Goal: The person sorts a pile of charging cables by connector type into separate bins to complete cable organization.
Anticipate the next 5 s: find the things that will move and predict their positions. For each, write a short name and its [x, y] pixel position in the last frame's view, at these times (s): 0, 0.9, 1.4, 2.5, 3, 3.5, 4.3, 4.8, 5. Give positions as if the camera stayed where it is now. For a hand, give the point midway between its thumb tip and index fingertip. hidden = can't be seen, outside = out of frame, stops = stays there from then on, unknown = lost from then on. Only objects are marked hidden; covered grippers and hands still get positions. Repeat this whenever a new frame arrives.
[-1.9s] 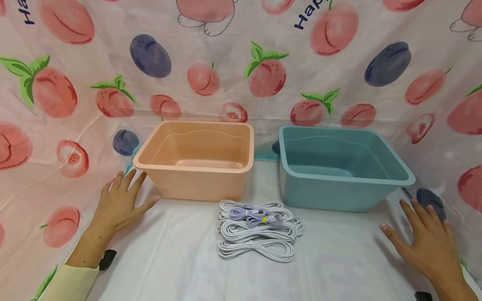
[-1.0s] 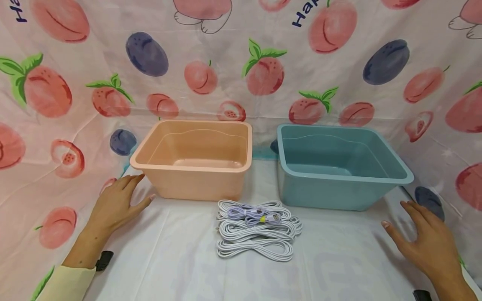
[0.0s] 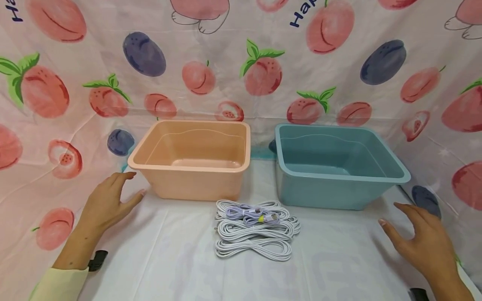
left hand: [141, 183] [135, 177] [135, 170] [178, 166] [182, 168] stops
right hand: [389, 213] [360, 213] [343, 214] [300, 207] [278, 204] [259, 203] [249, 214] stops

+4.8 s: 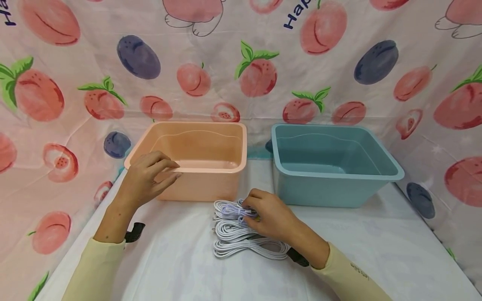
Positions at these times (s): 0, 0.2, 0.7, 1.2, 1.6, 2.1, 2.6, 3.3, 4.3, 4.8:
purple cable with white tie: [242, 212] [242, 212] [241, 210] [239, 201] [234, 188] [228, 174] [223, 165] [232, 165] hidden hidden
right hand: [244, 214] [245, 213] [246, 210] [244, 202] [240, 191] [233, 178] [228, 168] [227, 165] [237, 179] [241, 192]

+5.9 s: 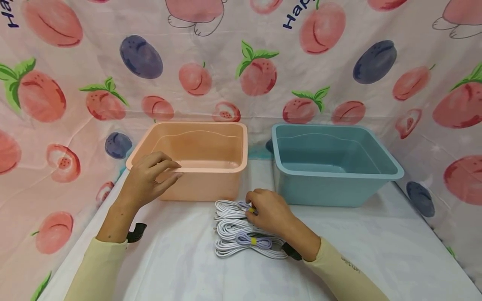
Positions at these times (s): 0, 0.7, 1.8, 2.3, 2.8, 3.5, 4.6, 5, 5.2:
purple cable with yellow tie: [252, 209] [253, 204] [251, 190] [249, 180] [242, 164] [230, 155] hidden hidden hidden
right hand: [248, 208] [252, 204] [250, 193] [247, 185] [241, 167] [230, 158] [232, 162] [237, 170] [238, 175]

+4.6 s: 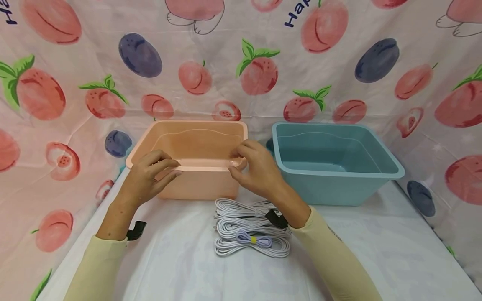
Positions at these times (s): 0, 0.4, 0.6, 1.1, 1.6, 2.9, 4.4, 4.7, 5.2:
purple cable with yellow tie: [254, 240] [254, 240] [254, 240] [254, 240] [254, 240] [254, 240] [253, 233] [252, 228] [250, 222]
right hand: [233, 163] [237, 171] [239, 176] [244, 188] [246, 202] [252, 234] [255, 234] [254, 229] [250, 223]

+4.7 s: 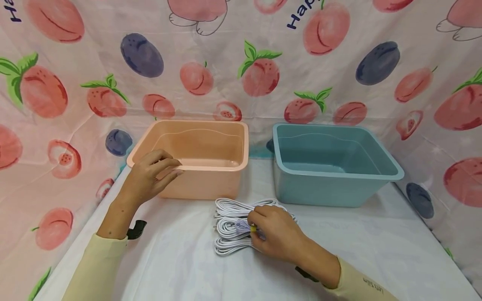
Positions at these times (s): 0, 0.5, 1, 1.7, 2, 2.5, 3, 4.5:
purple cable with yellow tie: [253, 228] [251, 222] [248, 212] [246, 193] [244, 184] [241, 172] [238, 165] hidden
right hand: [254, 229] [251, 223] [248, 213] [246, 194] [244, 186] [240, 174] [237, 167] [232, 158]

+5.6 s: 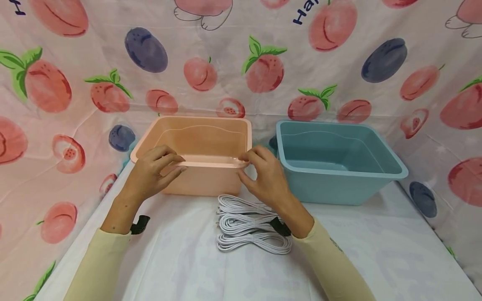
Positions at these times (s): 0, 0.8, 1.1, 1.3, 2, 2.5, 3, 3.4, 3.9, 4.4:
left hand: [186, 166] [194, 165] [201, 165] [209, 165] [239, 166] [259, 168] [278, 169] [289, 169] [297, 169] [295, 170]
right hand: [240, 166] [245, 183] [247, 191] [248, 196] [247, 215] [250, 223] [255, 223] [259, 222] [263, 224] [267, 224]

